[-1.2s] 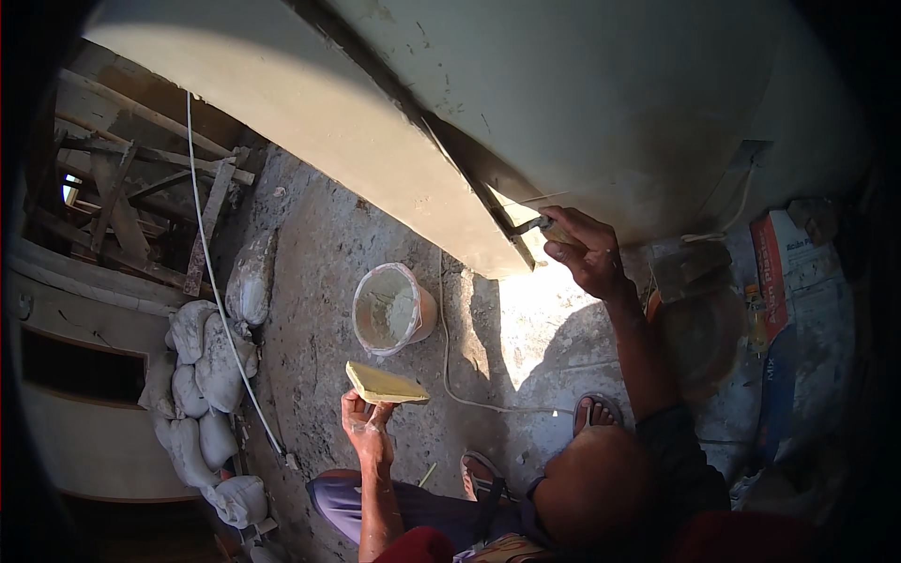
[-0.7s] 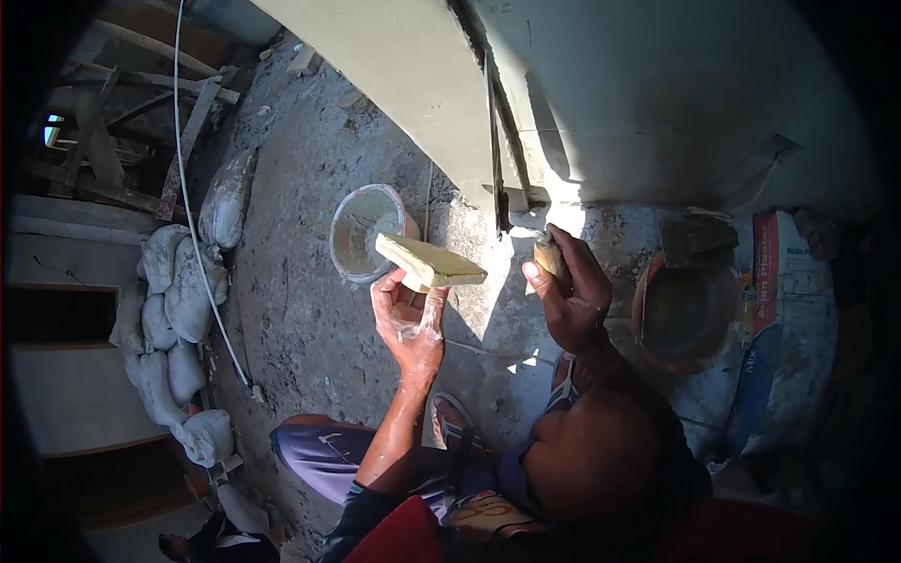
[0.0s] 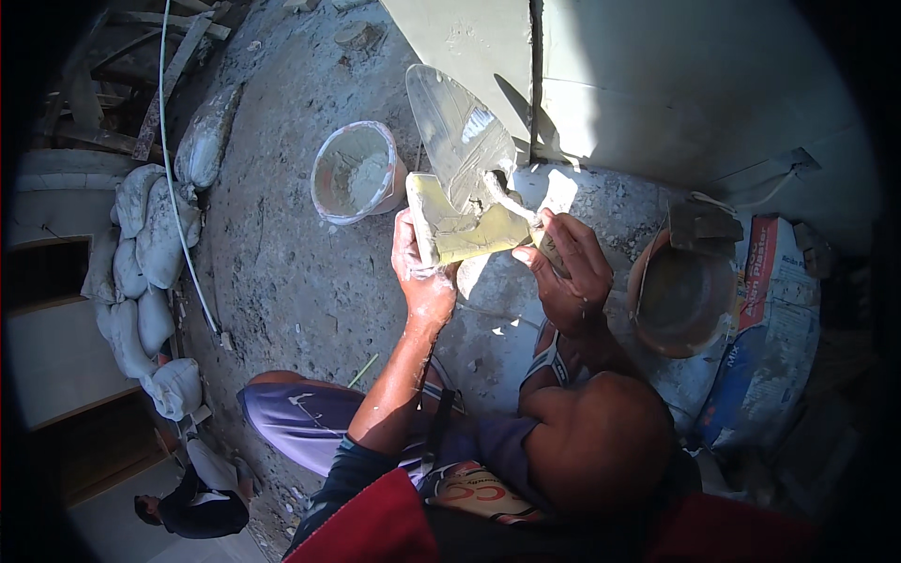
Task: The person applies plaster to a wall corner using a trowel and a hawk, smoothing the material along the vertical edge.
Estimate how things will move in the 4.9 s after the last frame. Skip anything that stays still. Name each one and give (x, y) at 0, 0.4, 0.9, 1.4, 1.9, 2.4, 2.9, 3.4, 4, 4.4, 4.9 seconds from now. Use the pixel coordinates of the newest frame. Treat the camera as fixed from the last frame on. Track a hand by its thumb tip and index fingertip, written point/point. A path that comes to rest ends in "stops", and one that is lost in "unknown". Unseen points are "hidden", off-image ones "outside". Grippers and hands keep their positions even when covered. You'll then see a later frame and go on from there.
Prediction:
pointed steel trowel with wooden handle: (481, 169) (476, 165) (445, 175) (427, 204) (423, 201) (495, 261) (507, 228) (516, 204) (513, 85) (536, 92) (536, 102)
yellow rectangular plastering hawk: (462, 225) (429, 214) (412, 210) (402, 210) (387, 215) (352, 208) (378, 209) (414, 212) (314, 236) (299, 252) (315, 246)
left hand: (468, 236)/(439, 207) (442, 230)/(401, 212) (432, 221)/(397, 218) (412, 217)/(384, 222) (403, 227)/(373, 225) (357, 215)/(333, 221) (389, 223)/(348, 208) (415, 225)/(381, 206) (314, 250)/(285, 231) (296, 270)/(269, 247) (313, 263)/(283, 238)
right hand: (530, 246)/(545, 213) (521, 242)/(536, 199) (466, 261)/(479, 227) (454, 279)/(458, 251) (470, 245)/(455, 234) (537, 306)/(530, 295) (558, 265)/(556, 243) (545, 263)/(568, 239) (552, 146)/(524, 133) (588, 144)/(557, 142) (599, 142)/(564, 146)

